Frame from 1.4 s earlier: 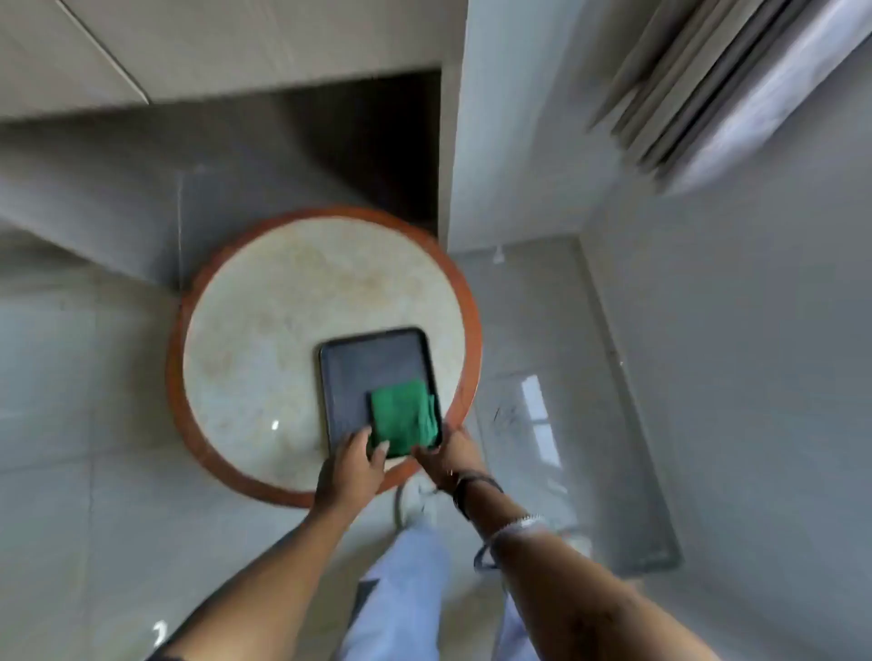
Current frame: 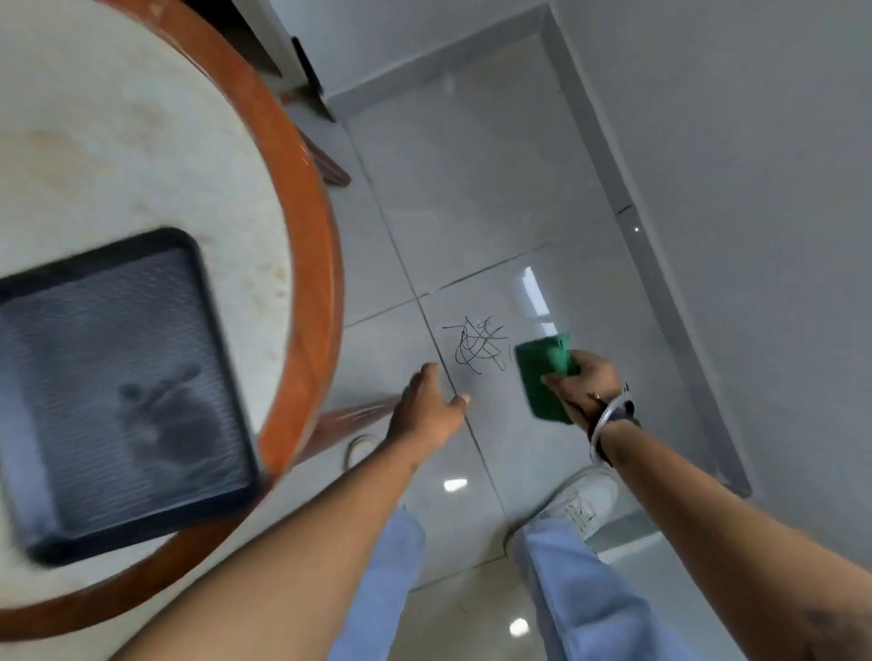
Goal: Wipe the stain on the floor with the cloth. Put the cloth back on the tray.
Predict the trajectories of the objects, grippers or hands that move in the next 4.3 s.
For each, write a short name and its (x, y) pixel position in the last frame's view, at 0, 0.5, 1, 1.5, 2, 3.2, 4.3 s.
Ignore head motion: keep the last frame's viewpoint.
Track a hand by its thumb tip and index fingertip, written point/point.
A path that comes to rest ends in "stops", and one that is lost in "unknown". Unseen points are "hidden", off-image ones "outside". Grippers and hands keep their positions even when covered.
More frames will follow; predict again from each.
folded green cloth: (545, 377) (494, 383) (500, 354) (479, 346) (469, 358) (477, 371) (424, 470)
left hand: (467, 397)/(439, 376) (441, 405)/(416, 338) (443, 409)/(413, 341) (444, 406)/(413, 338) (447, 403)/(416, 336) (433, 409)/(412, 340) (375, 464)/(389, 451)
right hand: (548, 381)/(550, 366) (477, 420)/(491, 382) (467, 389)/(489, 357) (479, 393)/(477, 355) (476, 398)/(467, 361) (482, 411)/(475, 378) (422, 490)/(403, 446)

